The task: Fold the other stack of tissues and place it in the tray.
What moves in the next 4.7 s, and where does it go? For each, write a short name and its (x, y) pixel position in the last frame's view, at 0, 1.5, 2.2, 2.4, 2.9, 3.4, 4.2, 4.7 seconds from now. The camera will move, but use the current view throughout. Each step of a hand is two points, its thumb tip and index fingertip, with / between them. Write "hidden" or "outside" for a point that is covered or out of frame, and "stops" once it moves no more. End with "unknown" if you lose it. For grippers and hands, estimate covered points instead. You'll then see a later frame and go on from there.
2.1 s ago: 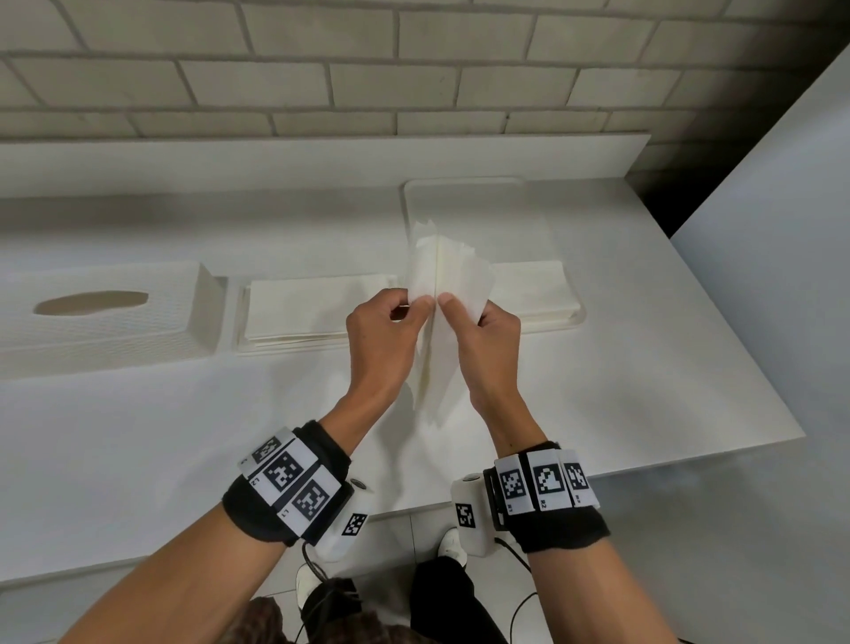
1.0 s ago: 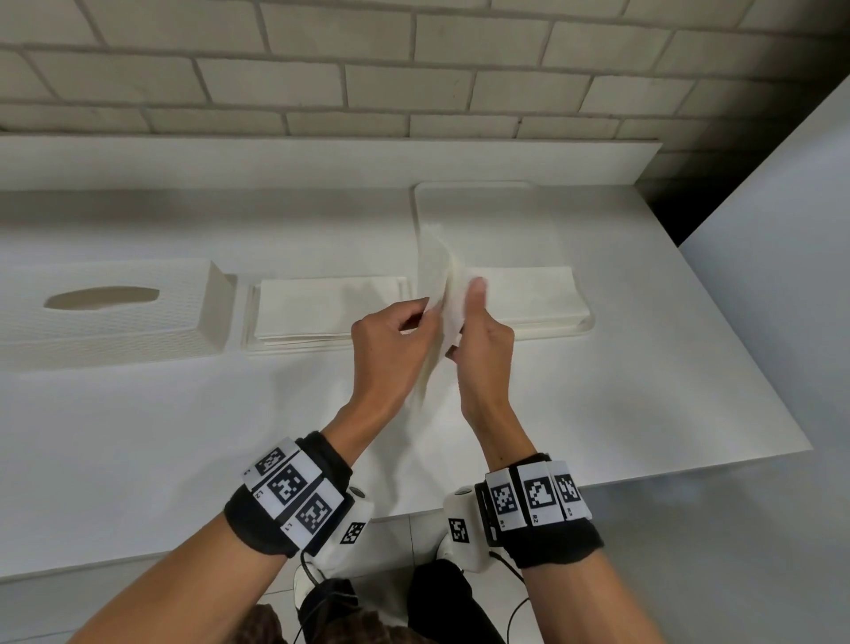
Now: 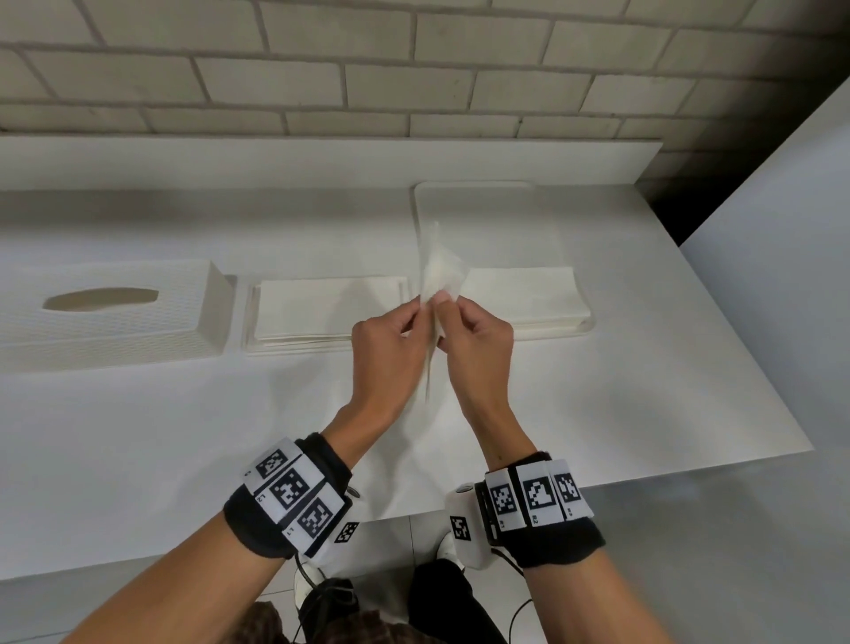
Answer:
bunch of white tissues: (437, 299) (385, 329) (392, 335) (392, 339) (371, 367) (361, 358) (354, 373) (348, 347)
left hand: (429, 304)/(439, 329) (376, 332)/(355, 298) (377, 351)/(366, 322) (375, 348)/(363, 322) (365, 359)/(366, 351) (322, 365)/(316, 342) (306, 384)/(300, 365) (291, 342)/(287, 331)
right hand: (441, 296)/(445, 339) (401, 329)/(397, 307) (394, 349)/(389, 330) (392, 350)/(387, 331) (398, 349)/(395, 340) (402, 362)/(404, 344) (400, 381)/(399, 368) (413, 342)/(409, 333)

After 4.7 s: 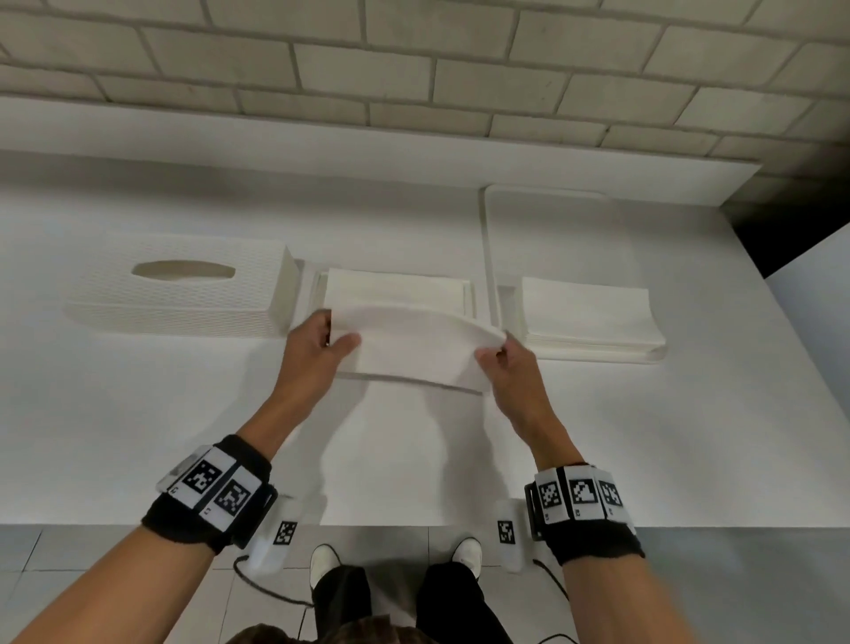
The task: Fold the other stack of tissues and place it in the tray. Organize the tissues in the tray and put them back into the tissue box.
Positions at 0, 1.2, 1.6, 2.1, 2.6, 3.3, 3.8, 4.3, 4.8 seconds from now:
bunch of white tissues: (413, 347) (416, 297) stops
bunch of white tissues: (588, 313) (588, 313) (584, 311) (585, 311) (602, 307) (524, 301) (398, 367) stops
left hand: (358, 334)/(355, 324) (362, 282)/(348, 249) (533, 310)/(533, 308) (548, 303)/(527, 303) (588, 292)/(565, 291) (477, 294)/(480, 291) (338, 380)/(336, 351) (331, 384)/(331, 348) (329, 381)/(333, 350)
right hand: (477, 350)/(474, 340) (479, 280)/(491, 268) (633, 306)/(654, 301) (623, 317)/(645, 305) (627, 312)/(645, 304) (656, 277)/(574, 300) (450, 369)/(448, 340) (460, 398)/(451, 365) (465, 397)/(457, 367)

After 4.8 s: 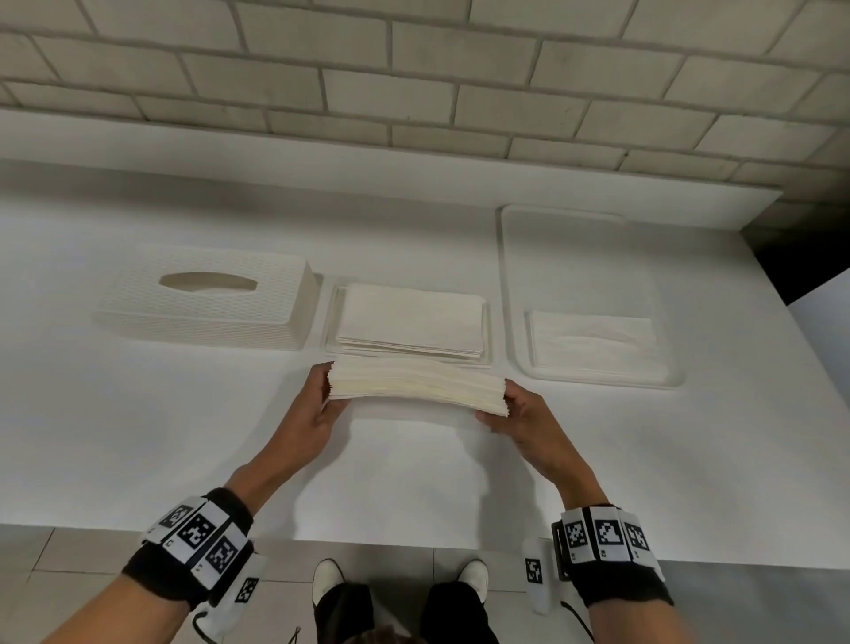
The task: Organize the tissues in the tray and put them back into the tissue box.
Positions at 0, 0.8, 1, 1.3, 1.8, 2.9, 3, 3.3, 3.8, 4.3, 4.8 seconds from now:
bunch of white tissues: (418, 385) (416, 304) (414, 309) stops
bunch of white tissues: (596, 344) (596, 344) (596, 344) (596, 344) (599, 346) (664, 290) (677, 293) (517, 359) (402, 380) (401, 388) (419, 287)
left hand: (344, 395)/(350, 365) (356, 299)/(352, 298) (355, 306)/(352, 303) (351, 306)/(346, 313) (555, 340)/(557, 340) (671, 286)/(630, 253) (649, 280)/(630, 250) (464, 347)/(466, 336) (338, 382)/(341, 362) (334, 393)/(340, 369) (361, 279)/(352, 273)
right hand: (479, 417)/(472, 386) (474, 303)/(480, 303) (470, 308)/(476, 314) (477, 311)/(474, 332) (654, 339)/(653, 341) (708, 324)/(655, 327) (714, 326)/(666, 311) (595, 331)/(553, 340) (462, 397)/(448, 378) (464, 399)/(465, 406) (485, 298)/(489, 289)

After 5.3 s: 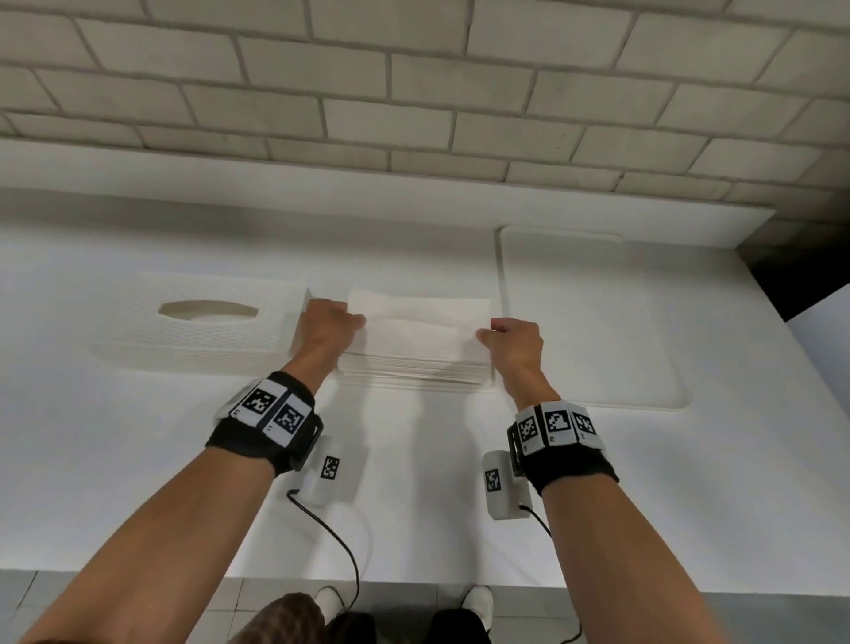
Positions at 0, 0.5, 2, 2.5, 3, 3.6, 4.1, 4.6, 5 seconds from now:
bunch of white tissues: (418, 327) (418, 328) (387, 339) hidden hidden hidden hidden hidden hidden
white woven tissue box: (209, 323) (209, 323) (371, 237) (419, 321) (416, 335) (415, 337) (403, 366) stops
left hand: (363, 315)/(358, 316) (361, 313)/(348, 317) (257, 237)/(269, 246) (343, 307)/(333, 314) (339, 323)/(331, 328) (334, 331)/(338, 332) (325, 346)/(327, 356) (322, 315)/(335, 332) (327, 314)/(323, 316)
right hand: (485, 334)/(490, 336) (494, 330)/(484, 347) (459, 231)/(464, 224) (496, 330)/(493, 318) (493, 336)/(488, 343) (502, 347)/(488, 371) (494, 356)/(489, 359) (492, 325)/(477, 346) (490, 323)/(477, 342)

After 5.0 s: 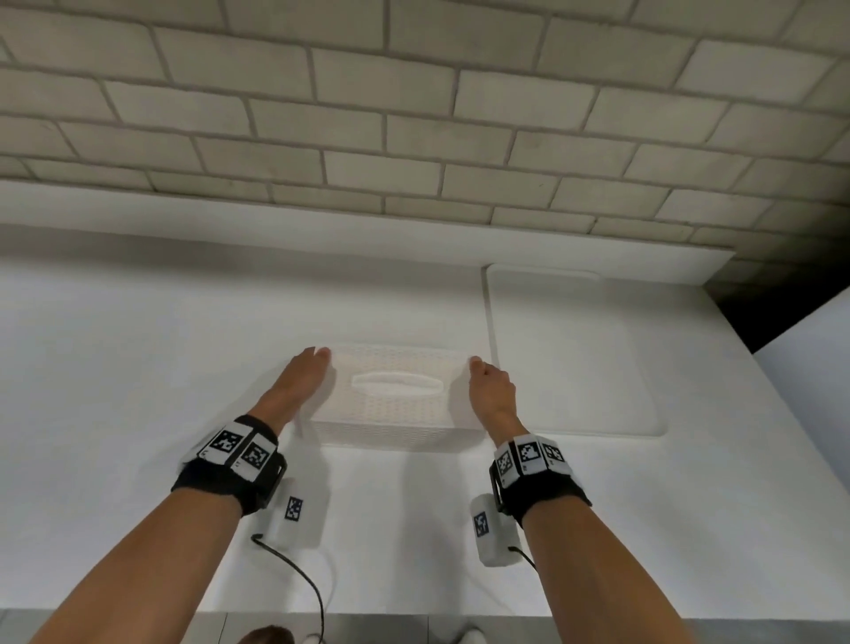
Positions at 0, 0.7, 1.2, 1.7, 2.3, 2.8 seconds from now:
white woven tissue box: (396, 396) (397, 394) (397, 394) (397, 394) (397, 394) (397, 378)
left hand: (324, 347)/(319, 349) (396, 384)/(394, 371) (377, 379)/(391, 380) (386, 376)/(388, 377) (304, 339)/(324, 344) (304, 322)/(344, 337)
right hand: (478, 355)/(467, 373) (405, 382)/(406, 369) (399, 381)/(395, 375) (401, 380)/(401, 377) (505, 357)/(475, 367) (504, 344)/(476, 349)

